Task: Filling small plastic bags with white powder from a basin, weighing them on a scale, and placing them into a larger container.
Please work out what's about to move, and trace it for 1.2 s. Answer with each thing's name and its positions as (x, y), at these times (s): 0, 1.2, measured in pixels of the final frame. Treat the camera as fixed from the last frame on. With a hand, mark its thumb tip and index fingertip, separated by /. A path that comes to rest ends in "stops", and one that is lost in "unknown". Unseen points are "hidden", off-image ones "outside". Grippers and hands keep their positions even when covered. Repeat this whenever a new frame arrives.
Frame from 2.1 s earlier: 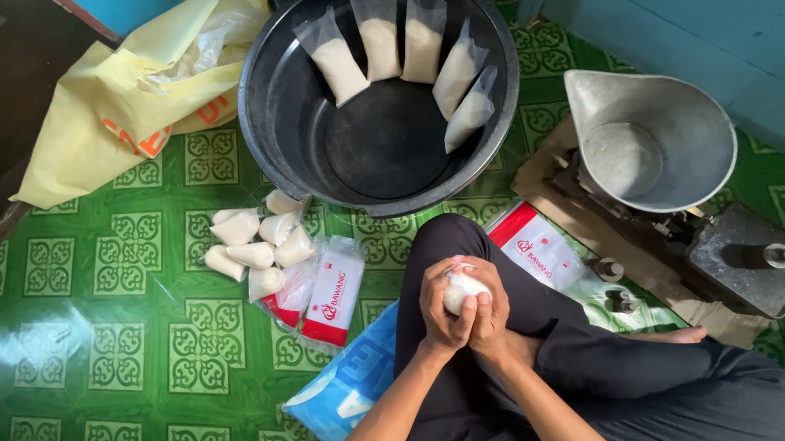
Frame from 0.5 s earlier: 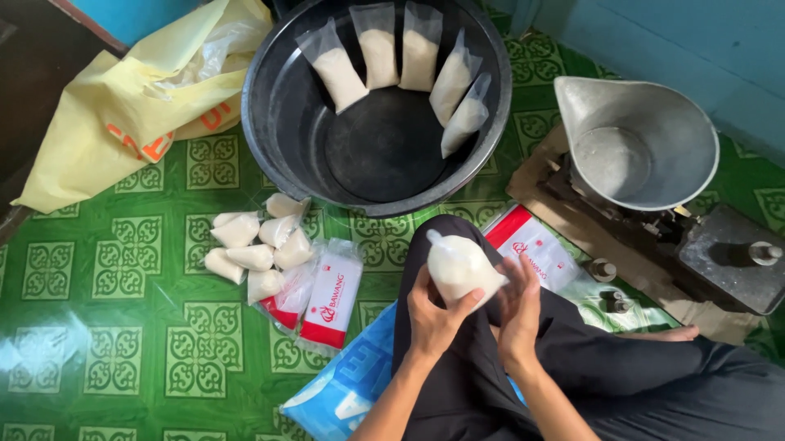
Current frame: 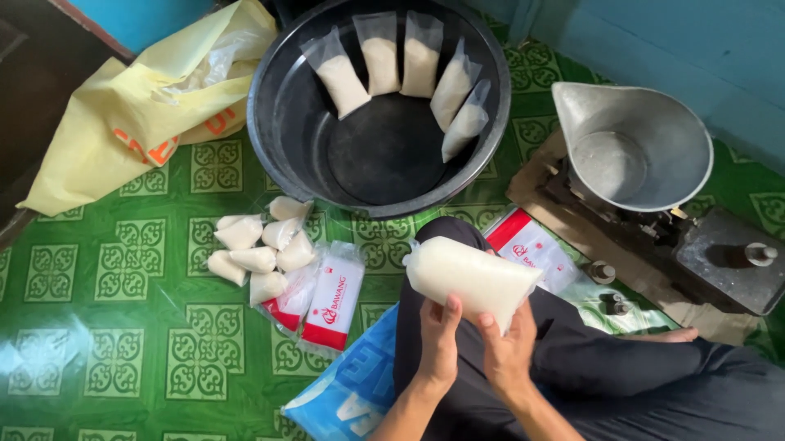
knotted plastic bag of white powder: (472, 281) (337, 315)
left hand: (456, 300)/(462, 281) (283, 341)/(260, 367)
right hand: (480, 316)/(497, 271) (333, 345)/(330, 288)

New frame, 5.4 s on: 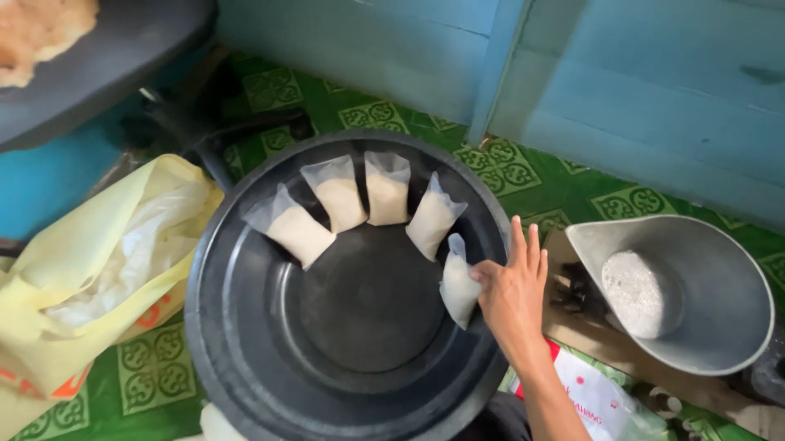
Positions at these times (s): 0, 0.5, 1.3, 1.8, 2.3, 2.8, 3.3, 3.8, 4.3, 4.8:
open plastic bag of white powder: (460, 285) (475, 324) outside outside outside outside outside outside outside outside
right hand: (472, 276)/(474, 271) (509, 297)/(506, 304) outside outside outside outside outside outside outside outside

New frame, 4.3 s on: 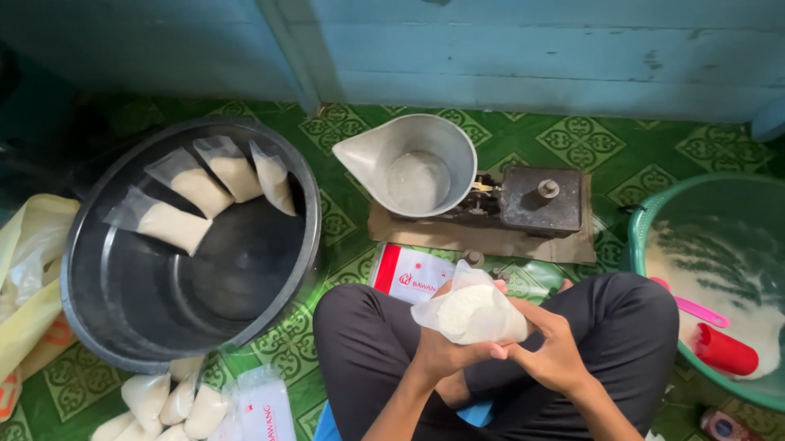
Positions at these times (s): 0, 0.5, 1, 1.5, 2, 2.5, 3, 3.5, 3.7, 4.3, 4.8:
open plastic bag of white powder: (473, 311) (521, 315) (527, 310) (545, 333) (616, 342) (666, 325) (680, 333) (669, 331) (674, 343) (659, 344) (648, 370)
left hand: (506, 356)/(492, 286) (535, 352)/(525, 280) (563, 342)/(553, 301) (550, 363)/(542, 314) (622, 377)/(626, 322) (661, 366)/(665, 289) (652, 324)/(662, 305) (641, 388)/(660, 292) (668, 406)/(691, 317) (666, 381)/(661, 329) (666, 411)/(651, 361)
right hand: (501, 349)/(499, 302) (542, 367)/(551, 313) (536, 359)/(542, 317) (610, 384)/(611, 331) (691, 377)/(679, 360) (734, 350)/(711, 323) (747, 364)/(719, 335) (739, 360)/(720, 342) (752, 381)/(739, 355) outside (681, 325)/(702, 349)

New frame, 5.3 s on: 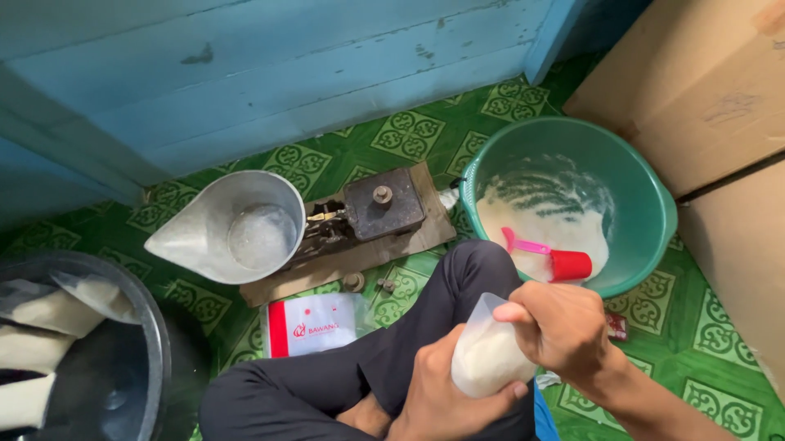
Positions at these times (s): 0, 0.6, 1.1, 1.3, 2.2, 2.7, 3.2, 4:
open plastic bag of white powder: (489, 352) (513, 401) (509, 390) (511, 340) (500, 320) (496, 313) (489, 298) (484, 310)
left hand: (513, 390)/(495, 336) (490, 285)/(485, 286) (521, 409)/(511, 367) (519, 366)/(494, 326) (527, 359)/(478, 262) (511, 348)/(505, 303) (502, 331)/(490, 283) (498, 330)/(491, 294)
right hand: (499, 298)/(516, 311) (539, 359)/(551, 352) (535, 370)/(540, 341) (742, 352)/(596, 253) unknown

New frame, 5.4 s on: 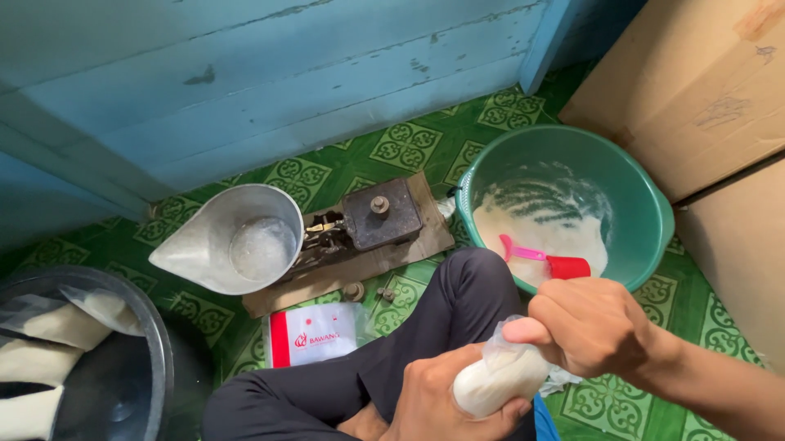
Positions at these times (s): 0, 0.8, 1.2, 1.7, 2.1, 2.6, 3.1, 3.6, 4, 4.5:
open plastic bag of white powder: (499, 374) (473, 341) (496, 301) (488, 287) (487, 286) (483, 288) (481, 289) (482, 300) (485, 296) (494, 283)
left hand: (516, 407)/(511, 362) (502, 354)/(488, 313) (503, 321)/(494, 282) (509, 307)/(494, 264) (479, 300)/(458, 254) (457, 272)/(455, 271) (460, 266)/(463, 252) (485, 306)/(464, 275) (461, 291)/(447, 291) (451, 294)/(444, 289)
right hand: (507, 316)/(543, 326) (487, 323)/(510, 316) (547, 311)/(527, 242) (522, 267)/(521, 272) (518, 259)/(518, 263) (515, 261)/(516, 263) (512, 265)/(512, 266) (502, 271)/(503, 276) (494, 272)/(495, 278) (513, 265)/(513, 275)

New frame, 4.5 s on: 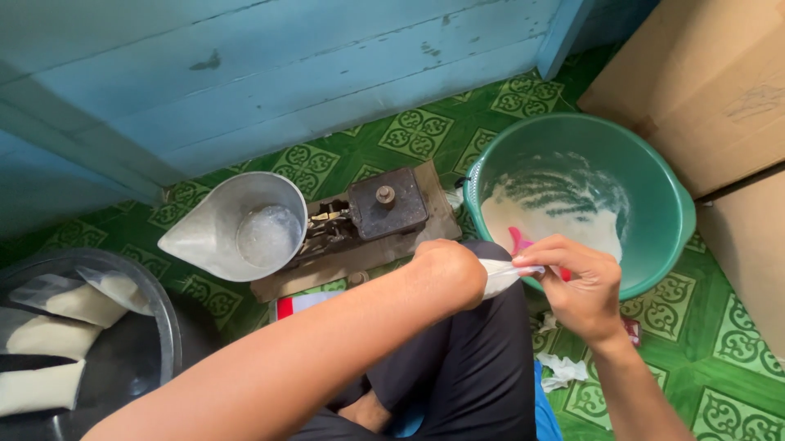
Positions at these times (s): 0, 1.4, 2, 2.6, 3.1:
left hand: (454, 287)/(448, 280) (480, 284)/(475, 282) (476, 256)/(472, 265) (490, 263)/(487, 257) (491, 279)/(478, 262)
right hand: (518, 259)/(517, 269) (536, 301)/(516, 248) (520, 278)/(518, 257) (496, 292)/(526, 256) (517, 274)/(533, 260)

